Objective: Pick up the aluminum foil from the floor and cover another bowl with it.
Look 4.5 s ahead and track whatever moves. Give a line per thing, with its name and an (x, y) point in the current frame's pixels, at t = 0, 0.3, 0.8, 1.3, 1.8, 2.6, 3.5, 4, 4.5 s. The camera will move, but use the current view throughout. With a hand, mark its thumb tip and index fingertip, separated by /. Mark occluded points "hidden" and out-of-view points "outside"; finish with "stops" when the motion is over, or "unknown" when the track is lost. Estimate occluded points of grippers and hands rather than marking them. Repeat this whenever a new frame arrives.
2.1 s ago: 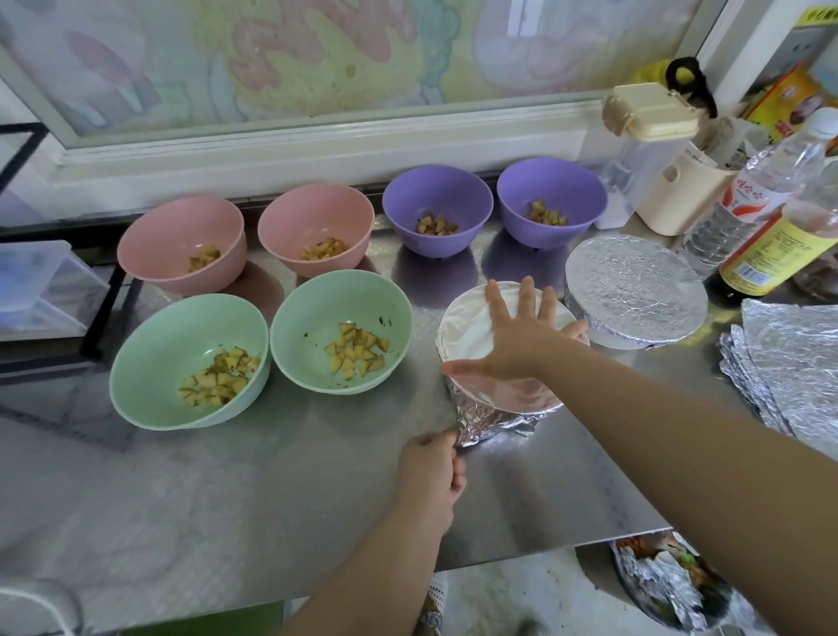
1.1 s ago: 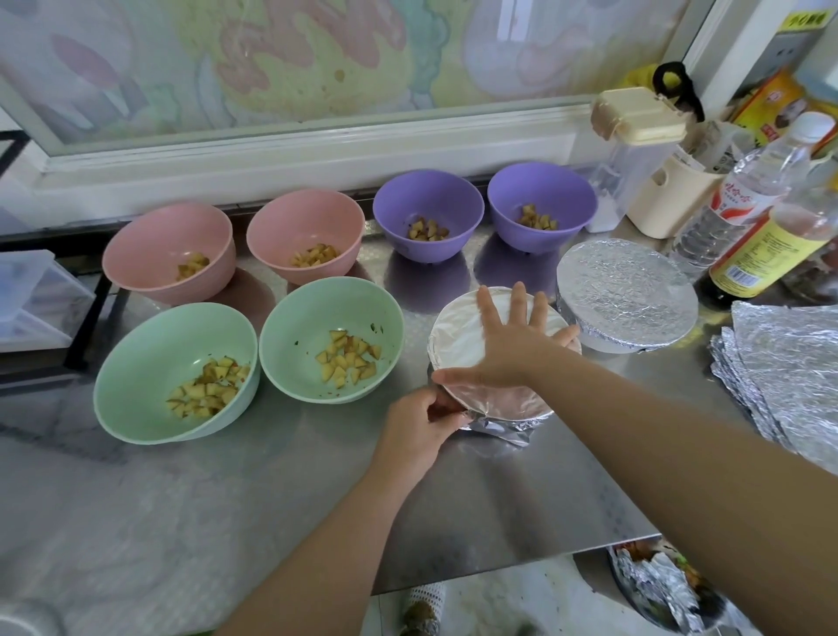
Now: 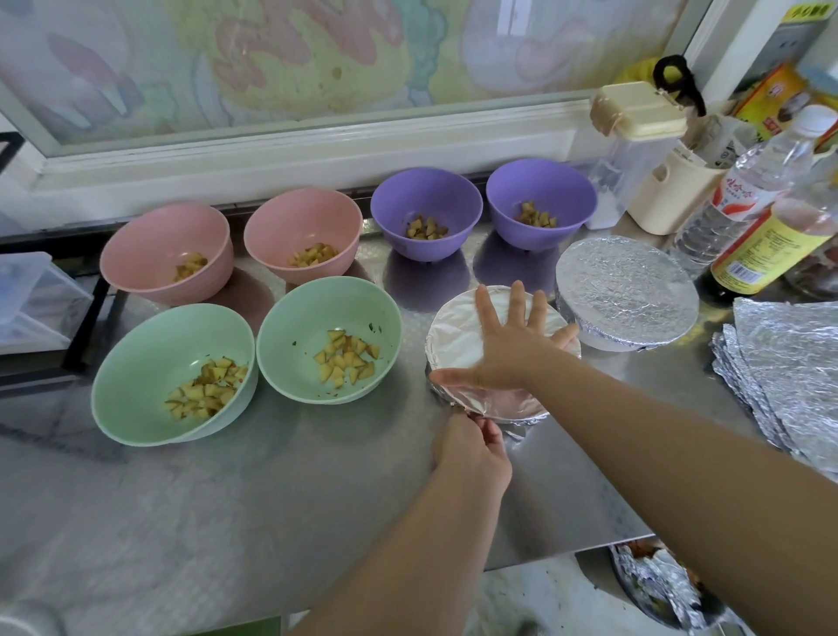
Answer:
left hand: (475, 423)/(468, 407) (460, 418)/(464, 402) (464, 390)/(471, 383) (421, 359)/(461, 342) (428, 344)/(470, 338) (423, 333)/(459, 330) (463, 416)/(446, 410) (462, 430)/(452, 426) (462, 417)/(460, 410)
right hand: (429, 382)/(482, 290) (429, 383)/(482, 289) (430, 383)/(483, 289) (429, 384)/(483, 289) (429, 384)/(484, 289) (460, 366)/(515, 287) (437, 407)/(455, 295) stops

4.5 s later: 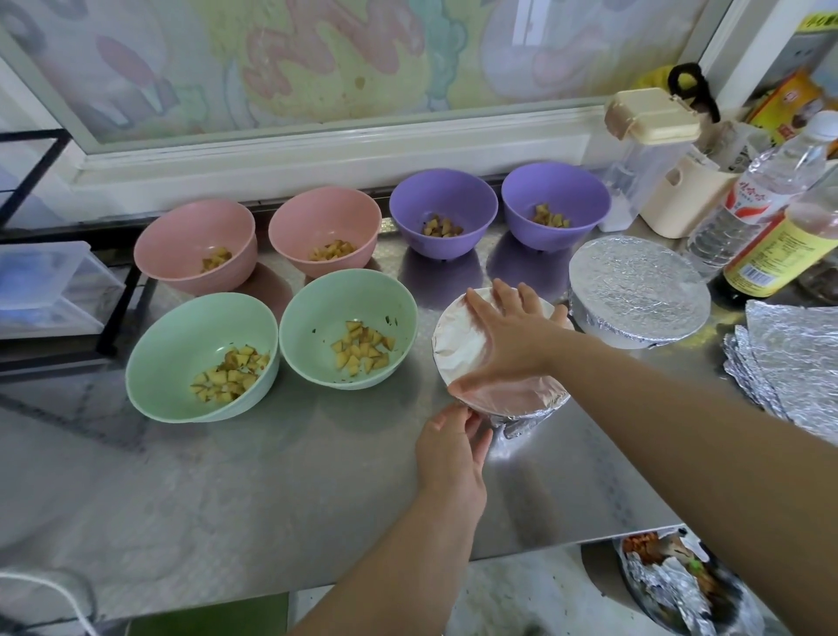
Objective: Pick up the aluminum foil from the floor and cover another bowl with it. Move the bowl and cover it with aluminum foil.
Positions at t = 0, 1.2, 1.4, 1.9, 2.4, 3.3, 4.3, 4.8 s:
bowl covered with smooth foil: (503, 355) (501, 358) (502, 356) (504, 355) (505, 357) (506, 345) (504, 299) (504, 299)
left hand: (474, 408)/(473, 401) (460, 430)/(456, 412) (480, 429)/(466, 424) (472, 420)/(453, 417) (457, 393)/(471, 359) (448, 346)/(449, 332) (435, 359)/(446, 361) (342, 371)/(342, 360)
right hand: (451, 395)/(469, 291) (428, 368)/(492, 287) (428, 371)/(492, 289) (428, 372)/(492, 290) (427, 373)/(493, 289) (565, 333)/(543, 328) (539, 336)/(517, 344) (401, 350)/(400, 341)

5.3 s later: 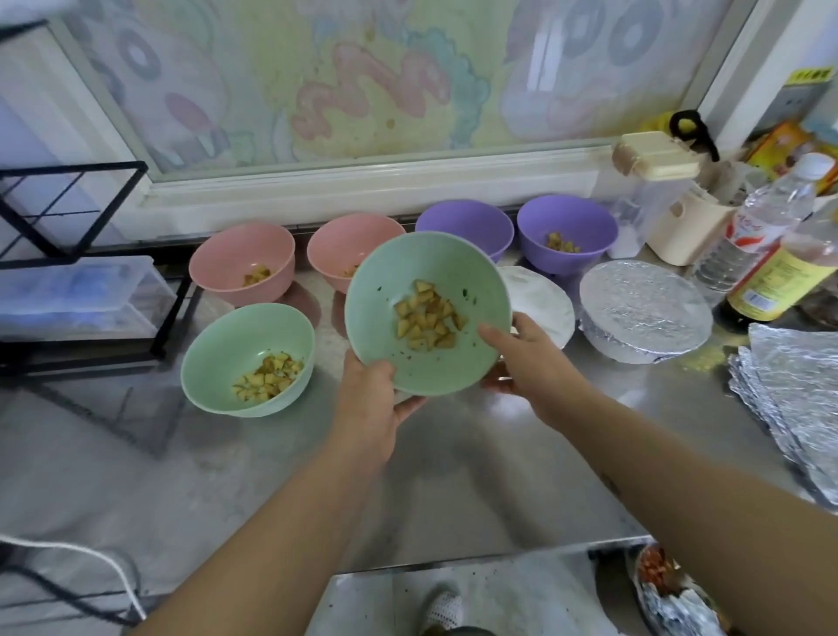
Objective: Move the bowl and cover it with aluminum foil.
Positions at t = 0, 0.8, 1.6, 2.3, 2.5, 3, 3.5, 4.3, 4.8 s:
green bowl with diced food: (427, 313) (700, 437) (708, 439) (708, 448) (700, 450) outside outside hidden hidden
crinkled aluminum foil sheet: (803, 391) outside outside outside outside outside (686, 369) (629, 455) (595, 466)
left hand: (394, 375)/(384, 331) (598, 460)/(603, 445) (594, 461)/(589, 441) (572, 453)/(571, 433) (560, 453)/(560, 438) (631, 344)/(625, 371) (573, 368)/(581, 366) (545, 422)/(539, 421) (495, 432)/(483, 450)
right hand: (479, 332)/(482, 328) (792, 487)/(818, 442) outside/(816, 438) outside outside (791, 305)/(804, 312) (664, 537)/(620, 458) (676, 425)/(674, 399) (659, 426)/(656, 420)

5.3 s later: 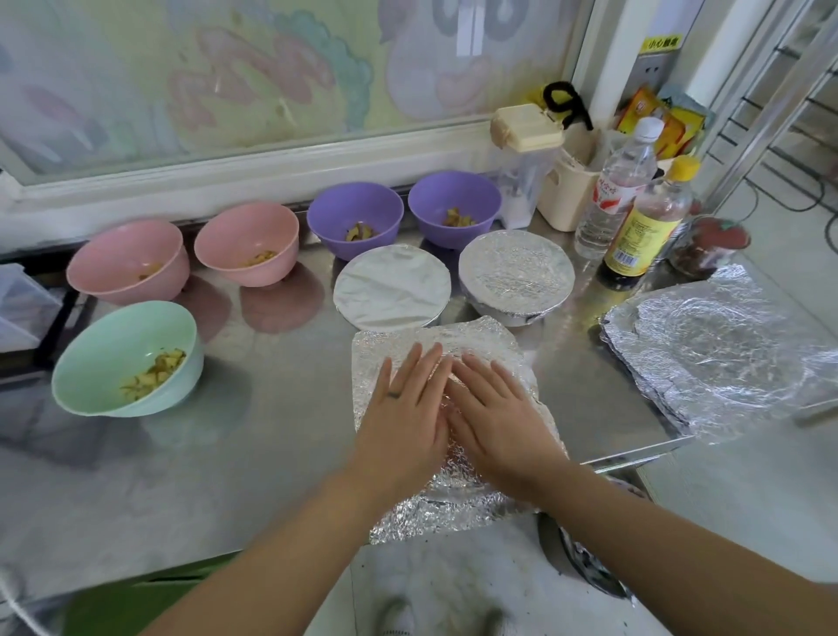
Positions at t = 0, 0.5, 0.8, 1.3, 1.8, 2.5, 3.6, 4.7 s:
crinkled aluminum foil sheet: (452, 426) (451, 424) (451, 421) (455, 421) (456, 430) (450, 430) (467, 433) (470, 427)
left hand: (443, 412)/(445, 365) (466, 498)/(433, 378) (468, 501)/(432, 384) (481, 433)/(448, 345) (478, 417)/(433, 347) (412, 363)/(428, 374) (396, 380)/(413, 363) (410, 367)/(427, 352)
right hand: (450, 412)/(441, 375) (451, 514)/(448, 385) (454, 512)/(446, 386) (444, 390)/(441, 339) (445, 394)/(447, 358) (441, 398)/(444, 354) (439, 350)/(475, 369) (490, 357)/(472, 357)

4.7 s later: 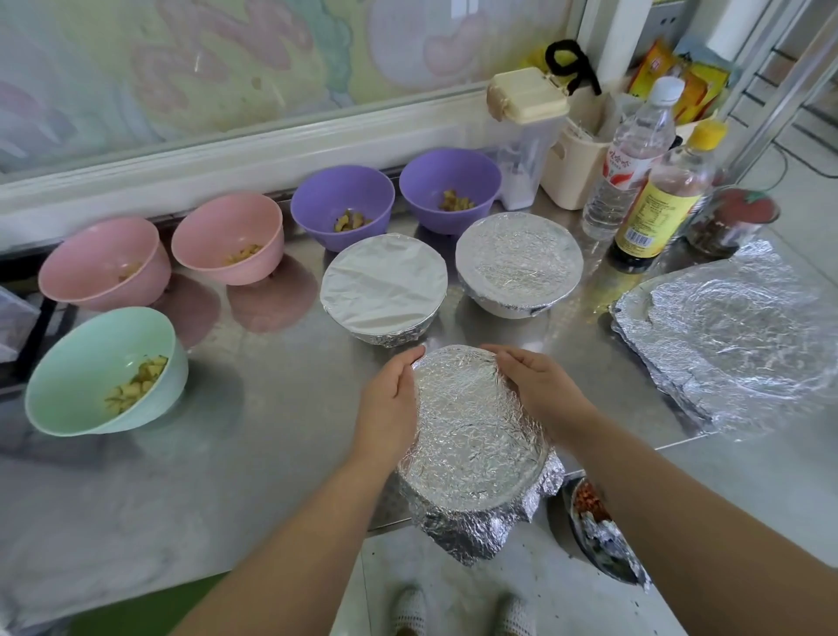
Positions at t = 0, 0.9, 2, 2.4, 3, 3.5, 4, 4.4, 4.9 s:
green bowl with diced food: (471, 429) (468, 417) (473, 418) (473, 417) (460, 418) (460, 418) (455, 418) (458, 419) (458, 432)
crinkled aluminum foil sheet: (473, 431) (468, 417) (473, 418) (473, 417) (460, 418) (460, 418) (455, 418) (458, 419) (458, 432)
left hand: (406, 369)/(424, 352) (412, 367)/(426, 343) (416, 361)/(421, 338) (410, 366)/(428, 349) (375, 415)/(370, 388) (407, 357)/(423, 343) (400, 368)/(420, 378) (418, 339)/(440, 335) (425, 350)/(446, 351)
right hand: (492, 356)/(472, 355) (505, 350)/(494, 338) (544, 368)/(533, 346) (546, 383)/(540, 360) (568, 331)/(533, 333) (539, 409)/(542, 383) (527, 405)/(510, 390) (504, 335)/(493, 321) (470, 352)/(471, 377)

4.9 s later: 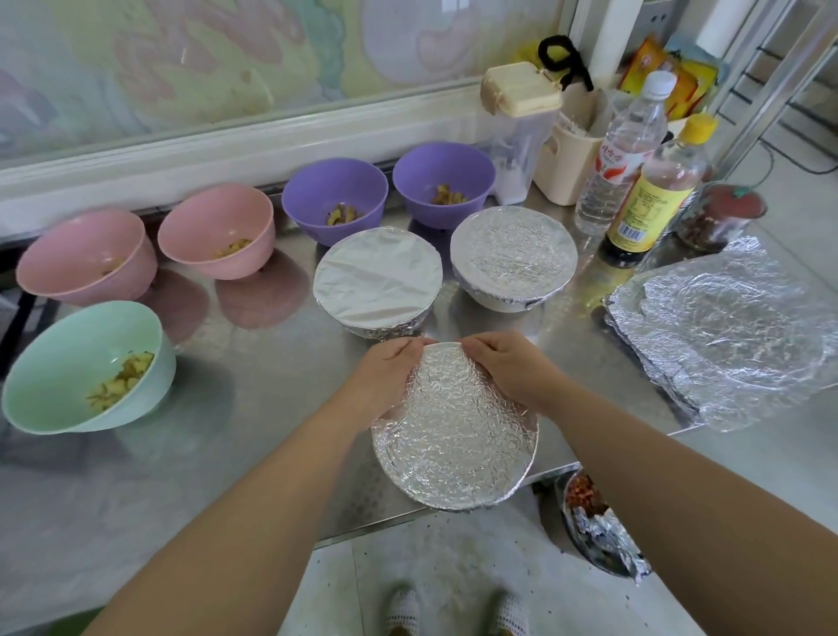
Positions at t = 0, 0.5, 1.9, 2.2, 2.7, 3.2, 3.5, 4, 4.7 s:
green bowl with diced food: (454, 426) (478, 409) stops
crinkled aluminum foil sheet: (454, 426) (478, 409) stops
left hand: (421, 344)/(442, 344) (416, 367)/(413, 343) (443, 479)/(426, 429) (442, 474)/(426, 444) (425, 463)/(442, 470) (429, 454)/(432, 462) (435, 456)/(436, 449) (440, 470)/(434, 457) (433, 464)/(428, 478)
right hand: (466, 345)/(467, 370) (552, 374)/(542, 359) (424, 465)/(424, 331) stops

